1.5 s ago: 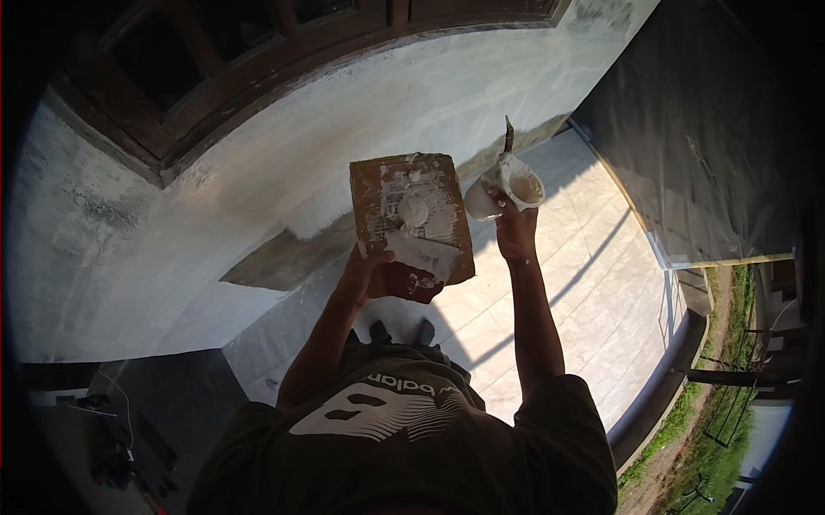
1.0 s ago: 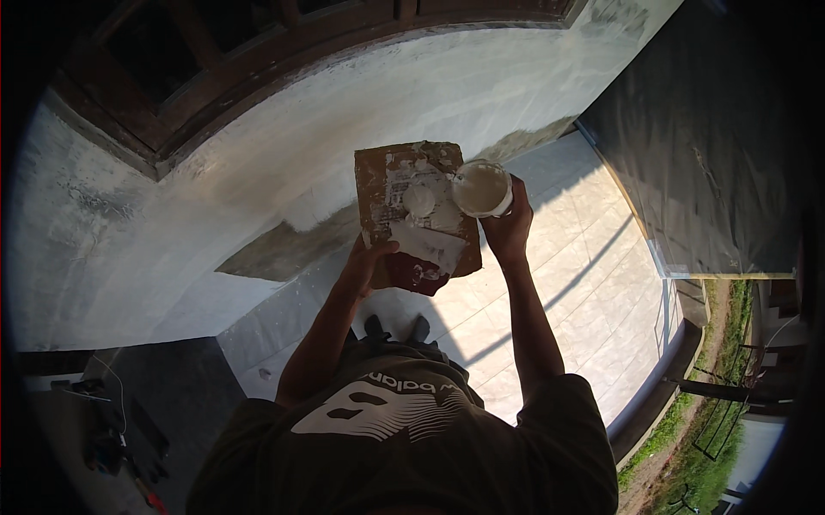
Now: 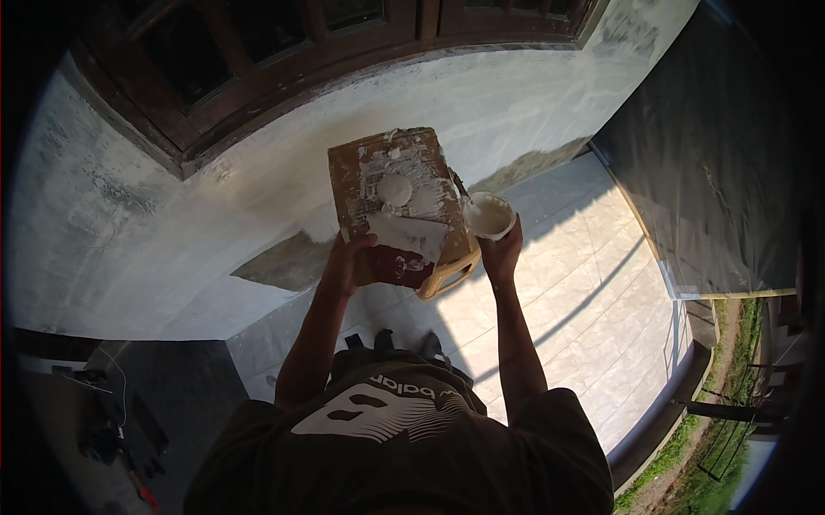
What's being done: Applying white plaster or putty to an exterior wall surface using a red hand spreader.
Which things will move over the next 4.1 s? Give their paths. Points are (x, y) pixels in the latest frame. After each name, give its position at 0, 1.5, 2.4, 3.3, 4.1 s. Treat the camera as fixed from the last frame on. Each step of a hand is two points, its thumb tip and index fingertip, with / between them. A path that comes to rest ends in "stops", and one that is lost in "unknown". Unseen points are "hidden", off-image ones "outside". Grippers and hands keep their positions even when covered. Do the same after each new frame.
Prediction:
cardboard putty palette: (400, 203) (392, 230) (412, 213) (415, 211) (445, 187)
red hand spreader: (404, 252) (397, 258) (418, 245) (420, 242) (451, 222)
white putty cup with stick: (490, 216) (437, 220) (450, 214) (447, 215) hidden
left hand: (372, 239)/(372, 217) (381, 248)/(376, 239) (400, 233)/(393, 224) (403, 231)/(395, 221) (431, 210)/(427, 200)
right hand: (475, 225)/(497, 208) (431, 223)/(446, 216) (440, 221)/(461, 212) (441, 222)/(453, 214) (488, 263)/(495, 259)

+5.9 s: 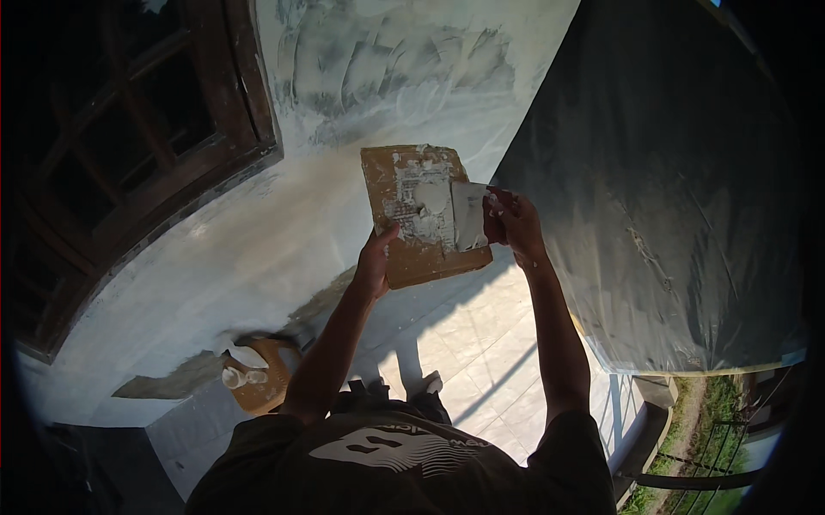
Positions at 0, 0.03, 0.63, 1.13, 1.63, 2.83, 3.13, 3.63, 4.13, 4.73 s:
cardboard putty palette: (424, 215) (428, 210) (469, 159) (466, 151) (445, 136) (422, 126) (444, 142) (417, 132) (370, 117) outside
red hand spreader: (476, 215) (478, 209) (505, 157) (506, 150) (496, 132) (481, 118) (507, 131) (490, 121) (450, 98) outside
left hand: (392, 226)/(394, 212) (400, 218)/(400, 205) (452, 165)/(447, 161) (449, 159)/(446, 156) (427, 143)/(426, 139) (395, 159)/(388, 132) (411, 178)/(408, 152) (379, 171)/(383, 144) (319, 155)/(332, 128) (253, 29)/(284, 6)
right hand: (493, 203)/(494, 197) (495, 195)/(495, 190) (512, 143)/(501, 143) (515, 142)/(508, 141) (507, 123)/(497, 123) (498, 110)/(485, 109) (526, 125)/(509, 121) (509, 115)/(494, 109) (473, 89)/(458, 86) outside

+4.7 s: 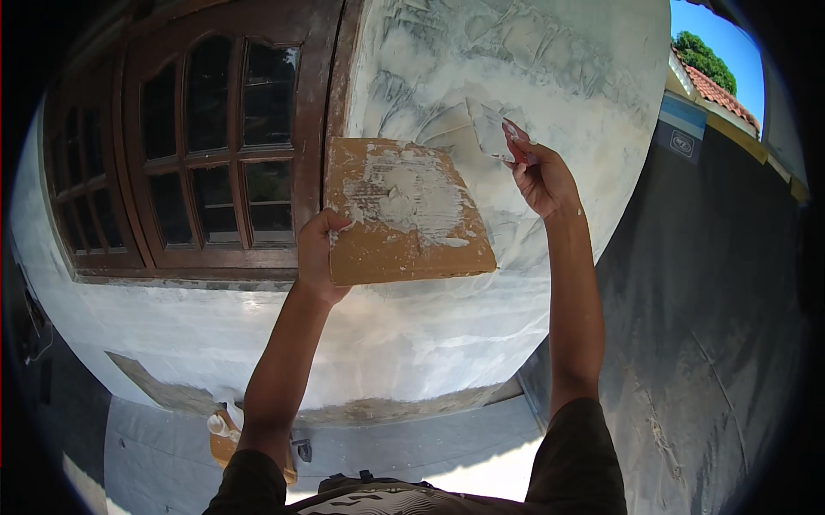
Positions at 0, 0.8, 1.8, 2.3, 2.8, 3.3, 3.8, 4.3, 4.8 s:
cardboard putty palette: (404, 212) (376, 198) (379, 197) (377, 195) (331, 260) (328, 253) (325, 285) (360, 301) (371, 309)
red hand spreader: (498, 134) (458, 10) (448, 16) (424, 38) (449, 23) (381, 57) (392, 105) (415, 262) (409, 285)
left hand: (341, 220)/(365, 205) (305, 203)/(332, 186) (301, 205)/(328, 188) (300, 200)/(328, 183) (252, 269)/(281, 247) (251, 263)/(276, 243) (255, 292)/(281, 271) (309, 315)/(330, 296) (327, 317)/(345, 300)
right hand: (522, 141)/(513, 141) (466, 36)/(464, 15) (451, 39)/(453, 19) (431, 61)/(430, 38) (456, 48)/(458, 23) (386, 84)/(387, 56) (411, 135)/(406, 112) (434, 255)/(431, 248) (423, 281)/(420, 273)

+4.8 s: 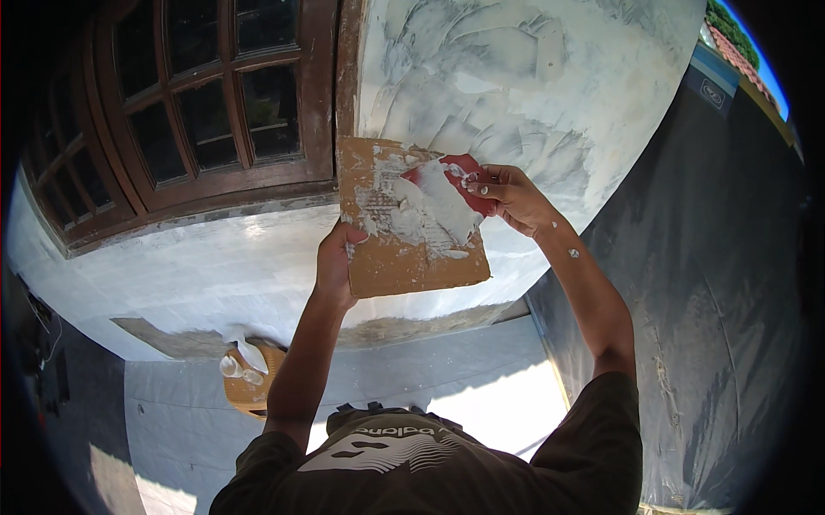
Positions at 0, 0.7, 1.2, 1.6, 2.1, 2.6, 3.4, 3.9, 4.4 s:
cardboard putty palette: (410, 220) (417, 210) (443, 189) (461, 173) (475, 171) (481, 176) (488, 110) (459, 113) (448, 120)
red hand spreader: (452, 192) (466, 171) (502, 151) (510, 168) (524, 165) (526, 155) outside outside outside
right hand: (470, 188)/(464, 179) (492, 169)/(480, 165) (525, 150)/(514, 143) (528, 162)/(520, 154) (542, 158)/(528, 154) (548, 147)/(535, 145) (595, 5)/(587, 2) outside outside

